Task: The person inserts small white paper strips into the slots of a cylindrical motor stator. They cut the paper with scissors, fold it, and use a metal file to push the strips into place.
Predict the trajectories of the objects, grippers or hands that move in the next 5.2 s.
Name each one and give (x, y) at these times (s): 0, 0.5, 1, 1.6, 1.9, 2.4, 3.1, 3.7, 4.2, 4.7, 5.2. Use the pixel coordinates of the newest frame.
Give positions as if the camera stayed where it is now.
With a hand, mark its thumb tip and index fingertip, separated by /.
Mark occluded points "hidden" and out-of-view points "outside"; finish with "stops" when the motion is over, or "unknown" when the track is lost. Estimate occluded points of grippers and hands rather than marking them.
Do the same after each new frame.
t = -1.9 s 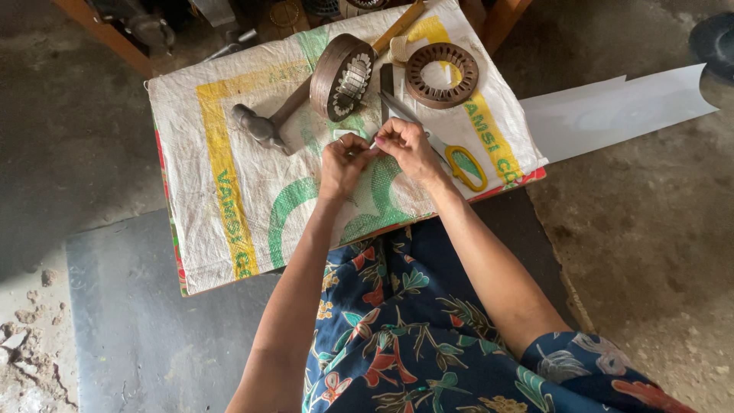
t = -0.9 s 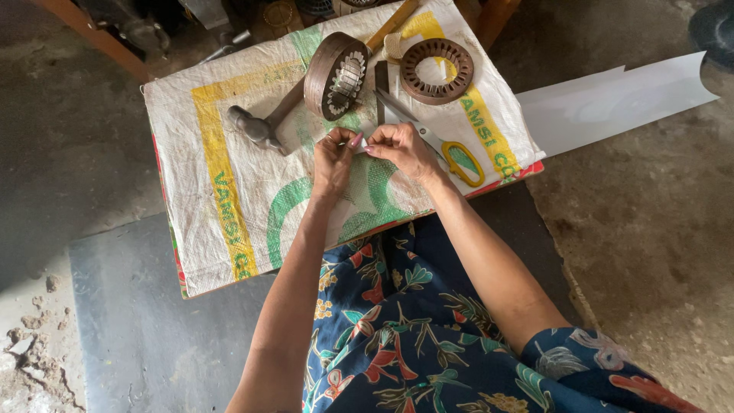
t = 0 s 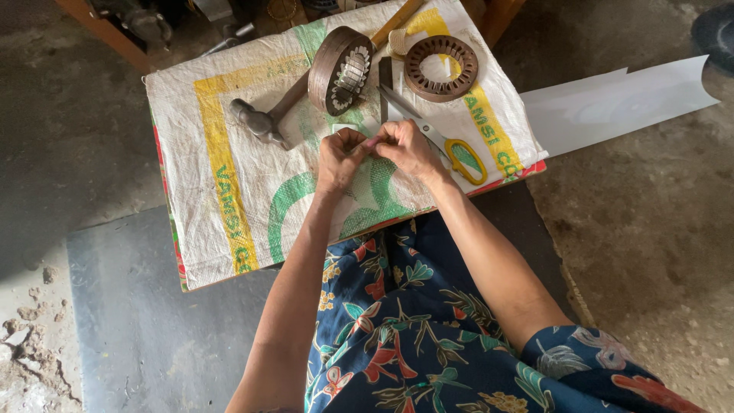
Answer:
small white paper strip: (369, 142) (360, 135) (352, 128) hidden hidden hidden hidden hidden hidden hidden hidden
left hand: (373, 142)/(367, 146) (366, 137)/(360, 144) (323, 127)/(326, 137) (357, 133)/(354, 137) (367, 138)/(360, 135) (366, 135)/(355, 138) (364, 158)/(355, 149) (348, 166)/(361, 149) (349, 158)/(364, 152) (366, 172)/(363, 145) (362, 162)/(366, 137)
right hand: (375, 149)/(373, 148) (375, 151)/(374, 149) (375, 126)/(373, 127) (389, 146)/(381, 147) (387, 117)/(386, 110) (380, 123)/(396, 104) (387, 112)/(389, 105) (390, 115)/(395, 112) (374, 123)/(391, 122) (371, 127)/(379, 117) (369, 128)/(384, 124)

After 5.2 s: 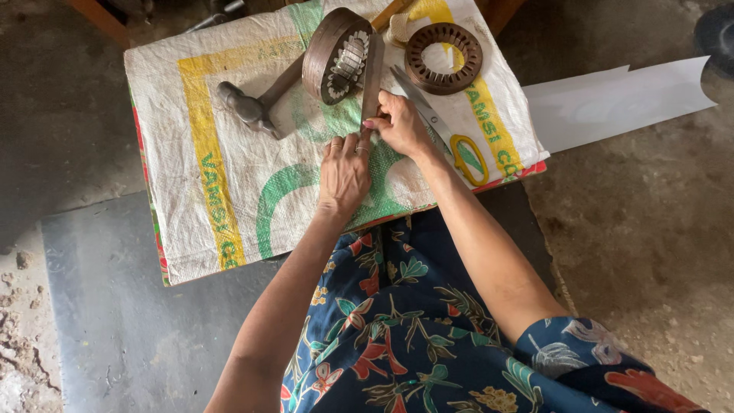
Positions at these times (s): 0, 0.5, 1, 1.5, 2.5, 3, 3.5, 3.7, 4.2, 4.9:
flat metal file: (372, 84) (369, 81) (369, 80) (371, 80) (374, 78) (375, 78) (379, 76) (389, 76) (371, 111) (377, 108)
left hand: (357, 155)/(362, 130) (364, 158)/(367, 133) (370, 157)/(366, 135) (372, 158)/(367, 137) (372, 158)/(365, 138) (372, 158)/(365, 137) (367, 156)/(368, 138) (357, 153)/(352, 127) (354, 159)/(336, 100) (356, 156)/(334, 107)
right hand: (365, 120)/(381, 117) (366, 120)/(385, 113) (365, 119)/(374, 115) (365, 116)/(376, 115) (364, 115)/(378, 113) (363, 112)/(376, 114) (365, 109)/(374, 108) (373, 109)/(389, 114) (373, 126)/(371, 125) (377, 129)/(367, 127)

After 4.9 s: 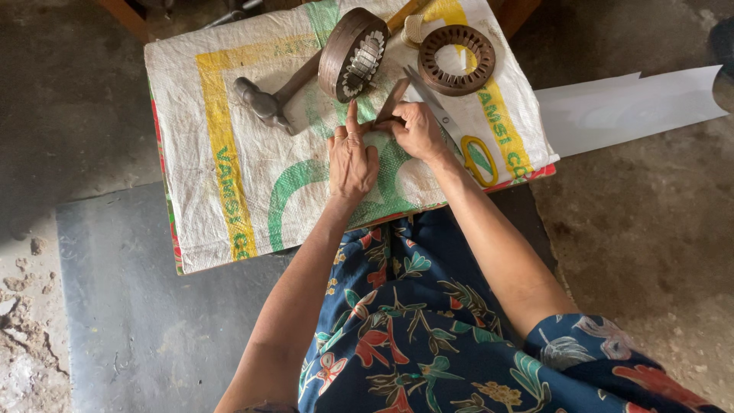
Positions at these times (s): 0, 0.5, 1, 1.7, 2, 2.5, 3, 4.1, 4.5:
flat metal file: (391, 102) (383, 101) (391, 107) (400, 147) (398, 144) (403, 96) (413, 94) (401, 86) (398, 93)
left hand: (368, 150)/(348, 100) (371, 148)/(349, 102) (368, 147)/(351, 104) (370, 146)/(351, 105) (369, 147)/(351, 109) (365, 151)/(353, 102) (354, 148)/(346, 107) (367, 142)/(368, 132) (354, 151)/(366, 133)
right hand: (388, 124)/(379, 122) (385, 124)/(375, 122) (385, 123)/(381, 121) (378, 136)/(387, 134) (382, 131)/(388, 131) (393, 121)/(391, 120) (414, 123)/(426, 92) (388, 122)/(395, 112) (402, 121)/(412, 109)

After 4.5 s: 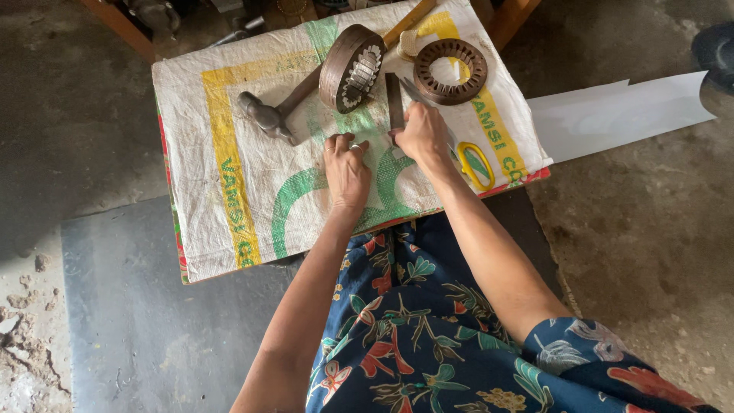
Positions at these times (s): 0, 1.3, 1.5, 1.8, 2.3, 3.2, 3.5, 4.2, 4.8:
flat metal file: (395, 104) (389, 98) (387, 96) (386, 99) (386, 95) (388, 94) (389, 94) (404, 89) (381, 121)
left hand: (353, 161)/(365, 144) (371, 167)/(371, 145) (371, 168)/(371, 147) (371, 169)/(370, 151) (371, 167)/(371, 149) (375, 168)/(372, 147) (374, 169)/(372, 147) (368, 163)/(361, 135) (359, 167)/(340, 114)
right hand: (400, 131)/(409, 120) (370, 135)/(388, 128) (369, 137)/(384, 125) (368, 136)/(387, 125) (371, 132)/(383, 126) (370, 129)/(382, 122) (370, 127)/(380, 120) (374, 125)/(381, 121) (379, 138)/(381, 142)

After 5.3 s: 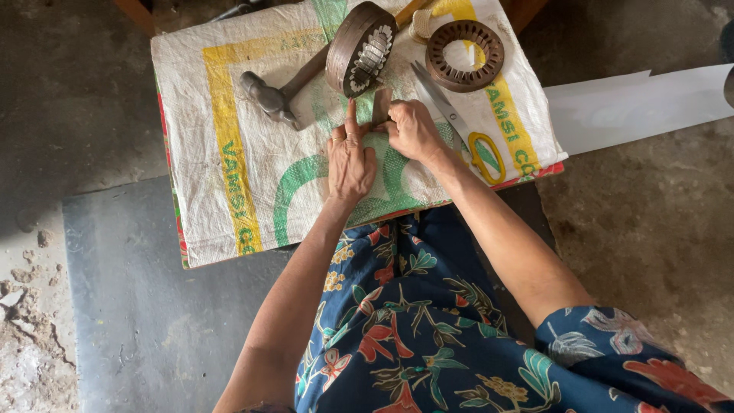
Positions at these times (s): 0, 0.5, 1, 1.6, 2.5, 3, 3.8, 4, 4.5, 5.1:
flat metal file: (381, 106) (382, 111) (386, 144) (400, 115) (437, 67) (434, 72) stops
left hand: (365, 151)/(347, 99) (364, 150)/(345, 100) (365, 149)/(347, 100) (364, 152)/(349, 101) (354, 153)/(340, 99) (349, 151)/(336, 101) (366, 115)/(367, 113) (364, 115)/(367, 113) (362, 113)/(363, 114) (366, 118)/(361, 108)
right hand: (392, 124)/(399, 129) (394, 125)/(392, 127) (389, 134)/(380, 135) (389, 124)/(384, 124) (422, 105)/(432, 88) (377, 125)/(372, 118) (385, 109)/(378, 105) (376, 120)/(376, 111) (375, 121)/(376, 114) (380, 124)/(378, 119)

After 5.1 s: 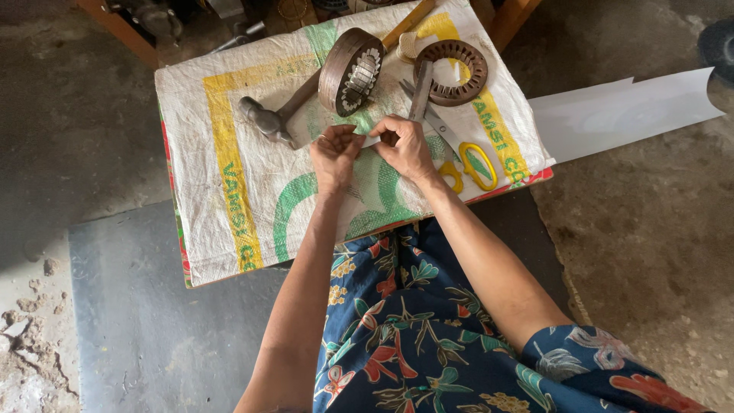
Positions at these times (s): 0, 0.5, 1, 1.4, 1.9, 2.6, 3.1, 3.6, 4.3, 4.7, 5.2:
small white paper strip: (370, 141) (369, 139) (368, 142) (368, 138) (370, 140) (366, 138) (371, 100) (370, 99) hidden hidden hidden
left hand: (361, 137)/(355, 127) (359, 138)/(351, 124) (359, 138)/(354, 126) (363, 141)/(356, 127) (364, 137)/(365, 137) (360, 133)/(360, 135) (356, 130)/(359, 136) (357, 112)/(307, 92) (344, 97)/(325, 79) stops
right hand: (375, 142)/(373, 137) (364, 151)/(366, 130) (371, 147)/(367, 135) (371, 144)/(370, 138) (368, 144)/(371, 143) (374, 140)/(374, 141) (381, 101)/(380, 103) (383, 103)/(379, 101) (383, 103)/(379, 99) (377, 105)/(376, 98) (382, 105)/(381, 102)

